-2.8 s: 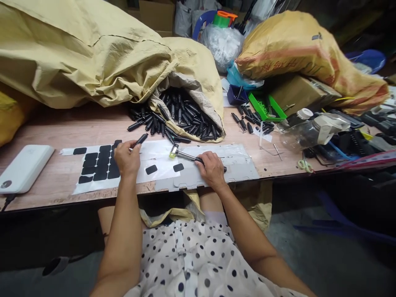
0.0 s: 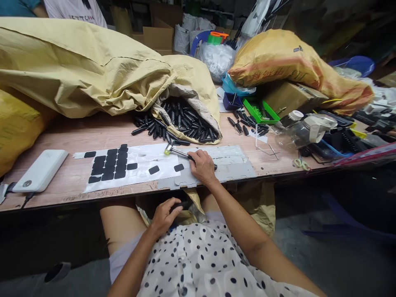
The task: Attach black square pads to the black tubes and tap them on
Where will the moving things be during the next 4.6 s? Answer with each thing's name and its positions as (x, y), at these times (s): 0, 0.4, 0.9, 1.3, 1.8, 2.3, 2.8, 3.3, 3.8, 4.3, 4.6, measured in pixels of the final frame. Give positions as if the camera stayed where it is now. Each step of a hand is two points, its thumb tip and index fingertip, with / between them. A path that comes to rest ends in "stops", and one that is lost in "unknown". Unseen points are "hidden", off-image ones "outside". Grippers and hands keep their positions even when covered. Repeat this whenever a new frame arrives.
small mallet with yellow tip: (183, 154) (183, 154) (182, 154) (182, 155) (183, 155) (182, 160) (177, 170) (185, 164) (190, 157) stops
black tube: (139, 130) (139, 130) (139, 130) (135, 127) (153, 150) (165, 163) (166, 163) (166, 162) (166, 161) (166, 158) (186, 208)
left hand: (179, 204)/(180, 206) (179, 213)/(178, 218) (180, 207)/(176, 212) (138, 130)/(137, 128) (153, 152)/(150, 150) (165, 166)/(164, 163) (166, 166)/(163, 166) (166, 166)/(165, 165) (164, 164)/(165, 163) (162, 162)/(164, 165) (180, 206)/(183, 208)
right hand: (190, 160)/(186, 154) (190, 160)/(186, 154) (190, 160)/(185, 155) (190, 161)/(186, 155) (190, 160)/(185, 154) (192, 168)/(185, 158) (189, 179)/(179, 169) (194, 174)/(185, 164) (198, 163)/(191, 157) stops

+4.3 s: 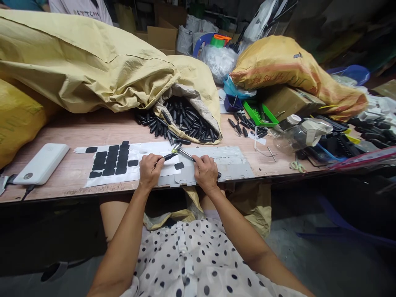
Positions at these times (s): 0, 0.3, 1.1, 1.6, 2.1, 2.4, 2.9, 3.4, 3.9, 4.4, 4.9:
small mallet with yellow tip: (189, 156) (189, 156) (188, 157) (188, 156) (189, 156) (180, 167) (180, 168) (188, 161) stops
black tube: (167, 157) (185, 206) hidden hidden hidden hidden hidden hidden hidden hidden hidden
black tube: hidden hidden hidden (160, 146) (164, 164) (165, 163) (164, 164) (166, 164) (165, 164) (178, 203) hidden
left hand: (162, 160)/(165, 164) (179, 204)/(182, 206) (168, 138)/(168, 140) (162, 150)/(161, 147) (166, 166)/(166, 162) (167, 166)/(167, 164) (168, 166)/(168, 163) (168, 166)/(169, 163) (167, 165)/(168, 162) (177, 204)/(180, 203) (174, 207)/(176, 208)
right hand: (196, 163)/(190, 156) (196, 163)/(191, 157) (195, 163)/(191, 157) (195, 163)/(191, 157) (197, 163)/(191, 156) (190, 175)/(183, 166) (192, 178)/(182, 169) (196, 170)/(189, 161) (195, 164)/(189, 158) stops

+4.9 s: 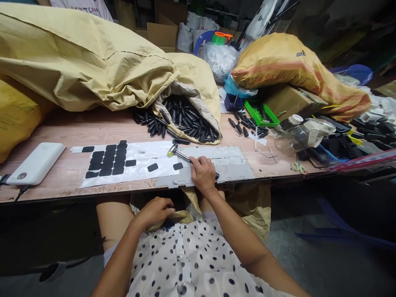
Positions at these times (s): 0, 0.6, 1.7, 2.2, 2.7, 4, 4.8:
small mallet with yellow tip: (186, 158) (187, 159) (185, 158) (177, 165) (181, 165) (187, 156) (186, 158)
black tube: (182, 141) (184, 142) (162, 162) (162, 162) (162, 162) (175, 203) hidden
left hand: (173, 208)/(174, 208) (182, 144)/(184, 143) (162, 164)/(163, 162) (163, 165)/(163, 163) (162, 165)/(164, 162) (176, 203)/(177, 202) (162, 135)/(160, 138)
right hand: (192, 164)/(188, 158) (191, 164)/(188, 158) (192, 166)/(186, 158) (186, 174)/(178, 165) (191, 174)/(182, 166) (193, 163)/(189, 157) (193, 163)/(188, 157)

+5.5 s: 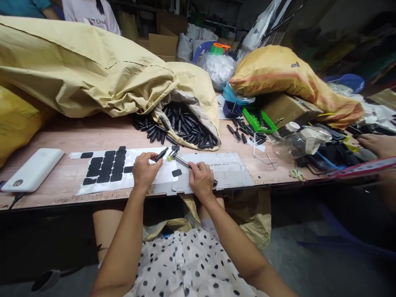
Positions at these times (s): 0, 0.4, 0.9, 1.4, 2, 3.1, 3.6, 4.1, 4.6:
small mallet with yellow tip: (185, 163) (186, 163) (180, 173) (181, 173) (182, 172) (187, 167) stops
black tube: (161, 154) (166, 168) (164, 167) (165, 169) (165, 169) (167, 168) (167, 185) hidden hidden
left hand: (159, 159)/(158, 157) (164, 171)/(164, 167) (164, 171)/(164, 167) (165, 171)/(166, 168) (166, 171)/(166, 168) (163, 171)/(166, 168) (161, 186)/(165, 185) (164, 210)/(166, 211) (152, 140)/(153, 138)
right hand: (191, 170)/(187, 163) (192, 169)/(187, 163) (189, 180)/(182, 174) (189, 180)/(182, 174) (191, 181)/(183, 173) (194, 174)/(188, 166) stops

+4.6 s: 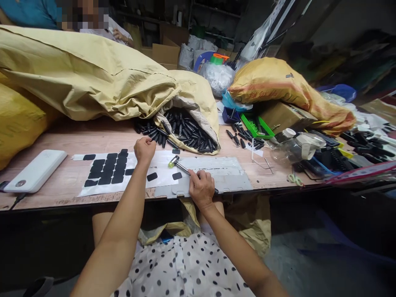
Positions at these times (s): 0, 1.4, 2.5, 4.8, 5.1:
small mallet with yellow tip: (186, 171) (178, 178) (191, 165) stops
black tube: (152, 139) (167, 171) (166, 172) hidden hidden
left hand: (153, 143)/(154, 141) (165, 173)/(165, 172) (164, 174)/(166, 170) unknown
right hand: (192, 178)/(187, 170) (186, 185)/(179, 178) (196, 170)/(191, 165) (193, 173)/(190, 169) (192, 172)/(190, 168)

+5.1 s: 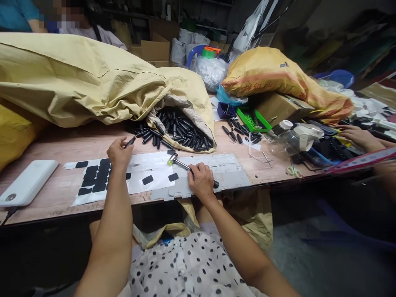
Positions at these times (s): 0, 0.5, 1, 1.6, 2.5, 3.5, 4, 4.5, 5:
small mallet with yellow tip: (186, 167) (186, 166) (175, 176) (178, 174) (190, 167) stops
black tube: (129, 142) (160, 171) (163, 171) (163, 171) (165, 171) hidden hidden hidden hidden
black tube: hidden hidden hidden hidden hidden hidden hidden (145, 139) (160, 174)
left hand: (133, 146)/(129, 139) (160, 173)/(160, 169) (163, 174)/(162, 173) (164, 173)/(163, 171) (164, 174)/(164, 172) (164, 213)/(165, 213) (176, 203)/(177, 202) (149, 141)/(145, 141) (159, 176)/(158, 174)
right hand: (190, 172)/(188, 168) (190, 170)/(188, 167) (181, 181)/(176, 179) (185, 182)/(176, 173) (194, 171)/(190, 165) (193, 171)/(190, 166) (193, 172)/(190, 167) (192, 172)/(189, 168) (190, 171)/(189, 167)

